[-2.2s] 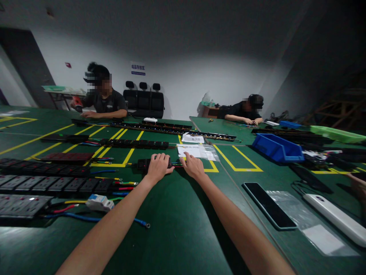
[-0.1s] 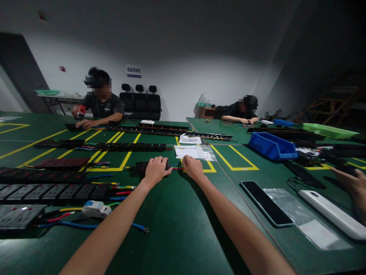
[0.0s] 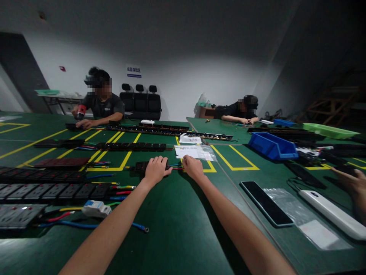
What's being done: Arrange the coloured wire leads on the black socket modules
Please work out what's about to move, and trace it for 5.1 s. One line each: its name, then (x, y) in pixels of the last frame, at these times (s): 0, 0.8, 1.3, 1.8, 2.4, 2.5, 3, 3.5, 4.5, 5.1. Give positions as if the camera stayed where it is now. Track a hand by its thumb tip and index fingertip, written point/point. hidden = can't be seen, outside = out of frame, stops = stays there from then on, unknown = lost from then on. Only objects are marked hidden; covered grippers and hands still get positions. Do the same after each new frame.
right hand: (184, 159)/(185, 159) (184, 159)/(185, 160) (184, 159)/(185, 160) (183, 160)/(184, 160) (184, 158)/(185, 159) (186, 157)/(186, 157) (189, 154)/(190, 162) (190, 152)/(188, 159) (190, 156)/(188, 161) (190, 156)/(189, 160)

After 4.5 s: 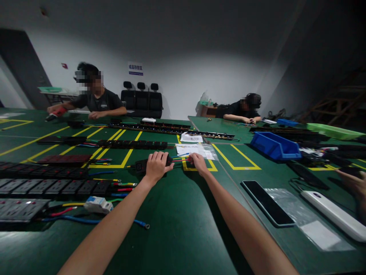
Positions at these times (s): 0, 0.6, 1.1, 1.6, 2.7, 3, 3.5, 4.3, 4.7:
short black socket module with coloured wire leads: (153, 164) (154, 166) (143, 164) (113, 154) (80, 152) (90, 149) stops
dark red socket module with coloured wire leads: (67, 159) (67, 159) (67, 159) (67, 159) (68, 157) (68, 157) (89, 157) (142, 162) (141, 163)
left hand: (172, 162)/(167, 154) (174, 169)/(169, 160) (160, 168)/(159, 163) (126, 158)/(131, 151) (83, 162)/(88, 156) (77, 167)/(86, 162) (96, 163)/(105, 157) (158, 172)/(159, 160) (163, 174)/(160, 161)
right hand: (191, 155)/(189, 159) (191, 155)/(190, 159) (192, 155)/(191, 157) (190, 156)/(189, 160) (186, 164)/(186, 167) (186, 164)/(186, 166) (186, 163)/(185, 163) stops

